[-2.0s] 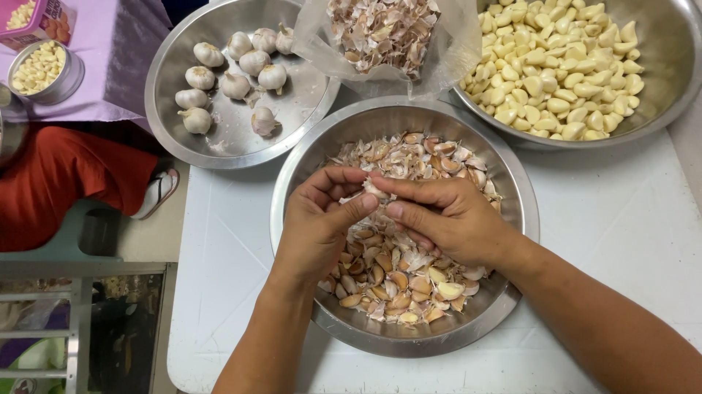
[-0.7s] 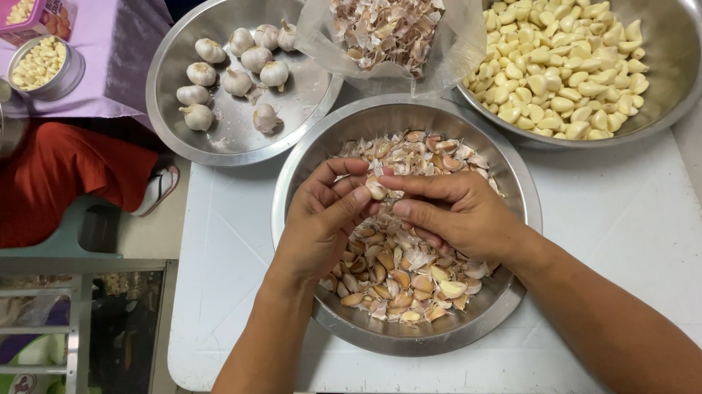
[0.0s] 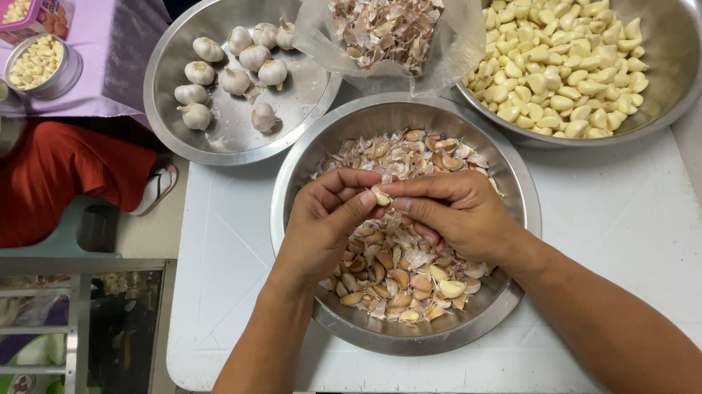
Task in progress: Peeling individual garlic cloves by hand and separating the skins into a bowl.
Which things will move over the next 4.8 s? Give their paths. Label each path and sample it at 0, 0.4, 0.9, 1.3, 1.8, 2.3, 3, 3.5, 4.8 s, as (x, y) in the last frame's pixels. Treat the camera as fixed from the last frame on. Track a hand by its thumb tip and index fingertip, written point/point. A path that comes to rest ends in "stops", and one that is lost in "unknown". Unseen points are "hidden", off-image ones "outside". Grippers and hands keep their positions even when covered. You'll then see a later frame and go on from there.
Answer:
small metal knife: hidden (443, 231) (458, 227) (448, 246) (443, 249) (446, 242) (440, 246) (458, 248) (436, 226)
left hand: (374, 195)/(376, 180) (389, 209)/(381, 180) (383, 209)/(370, 172) (384, 208)/(367, 171) (388, 207)/(367, 174) (382, 201)/(370, 167) (381, 197)/(371, 181) stops
right hand: (402, 202)/(388, 184) (408, 193)/(394, 174) (414, 173)/(401, 151) (398, 209)/(381, 175) (397, 209)/(382, 181) (401, 200)/(387, 180) (398, 204)/(384, 170) (408, 193)/(386, 178) (404, 191)/(377, 168)

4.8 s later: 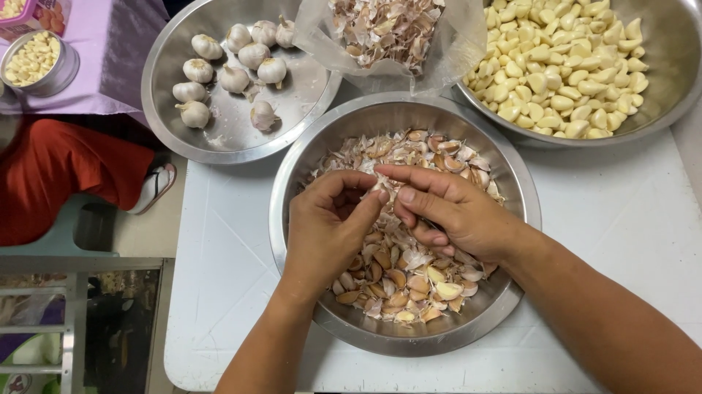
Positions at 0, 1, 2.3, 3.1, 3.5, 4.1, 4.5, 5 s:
small metal knife: (437, 228) (446, 246) (431, 214) (433, 213) (422, 208) (405, 201) (394, 196) hidden
right hand: (405, 192)/(377, 168) (404, 192)/(381, 171) (413, 188)/(389, 181) (413, 184)/(394, 189) (416, 184)/(406, 160) (410, 186)/(406, 150) (402, 200)/(385, 179) (412, 188)/(397, 161)

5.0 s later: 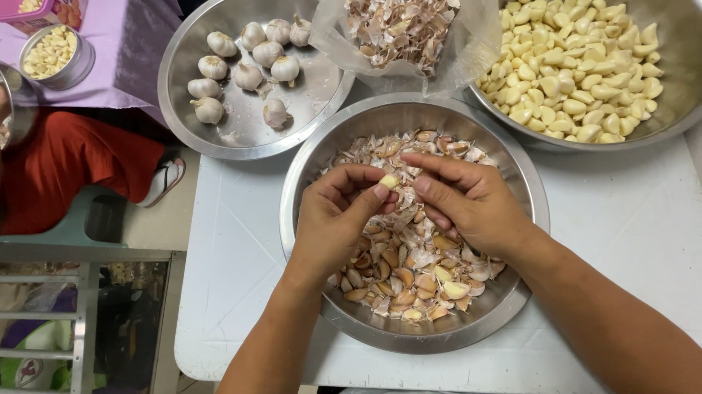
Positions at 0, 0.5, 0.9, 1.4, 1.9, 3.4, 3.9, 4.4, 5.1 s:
left hand: (384, 187)/(384, 178) (389, 192)/(391, 181) (385, 188)/(385, 178) (388, 191)/(389, 180) (390, 194)/(393, 182) (388, 200)/(341, 134) (389, 198)/(343, 129) (558, 114)/(544, 55) (338, 189)/(348, 187)
right hand: (421, 186)/(407, 159) (420, 190)/(404, 174) (418, 199)/(404, 168) (416, 189)/(400, 164) (419, 185)/(401, 168) (410, 193)/(389, 173) (431, 177)/(415, 157) (421, 196)/(419, 204) (439, 194)/(423, 188)

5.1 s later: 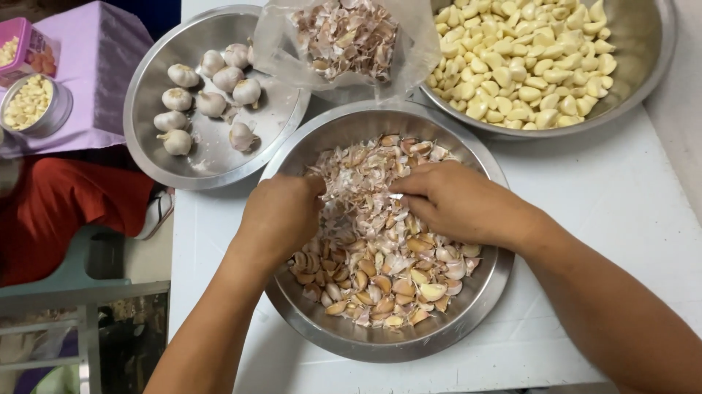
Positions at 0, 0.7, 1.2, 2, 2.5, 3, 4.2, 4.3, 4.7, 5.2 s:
small metal knife: (397, 196) (400, 192) (395, 193) (392, 194) (392, 198) (390, 199) (373, 203) (371, 203) (367, 189) (368, 190)
left hand: (308, 205)/(318, 201) (295, 204)/(310, 183) (333, 225)/(346, 214) (340, 237)/(351, 228) (358, 244)/(366, 237) (358, 241)/(362, 227) (347, 190)/(347, 171) (351, 191)/(353, 175) (346, 197)/(351, 178) (353, 195)/(350, 178)
right hand: (402, 199)/(389, 194) (407, 196)/(399, 193) (401, 196)/(390, 191) (400, 198)/(388, 194) (398, 201)/(386, 196) (397, 202)/(382, 196) (381, 212)/(353, 196) (380, 207)/(354, 185) (377, 199)/(353, 170) (376, 202)/(357, 175)

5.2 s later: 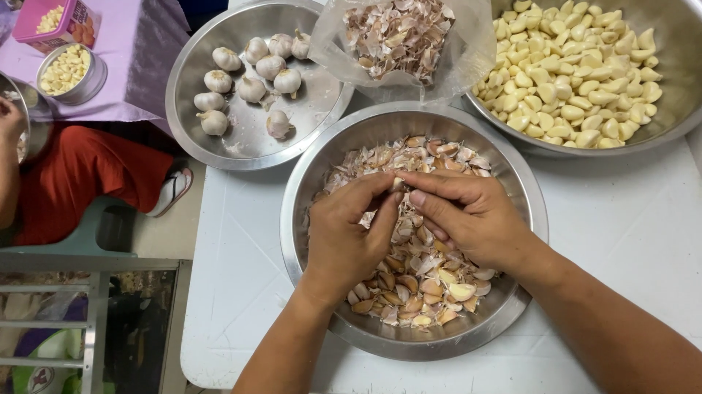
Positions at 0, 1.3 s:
small metal knife: (410, 189) (443, 238)

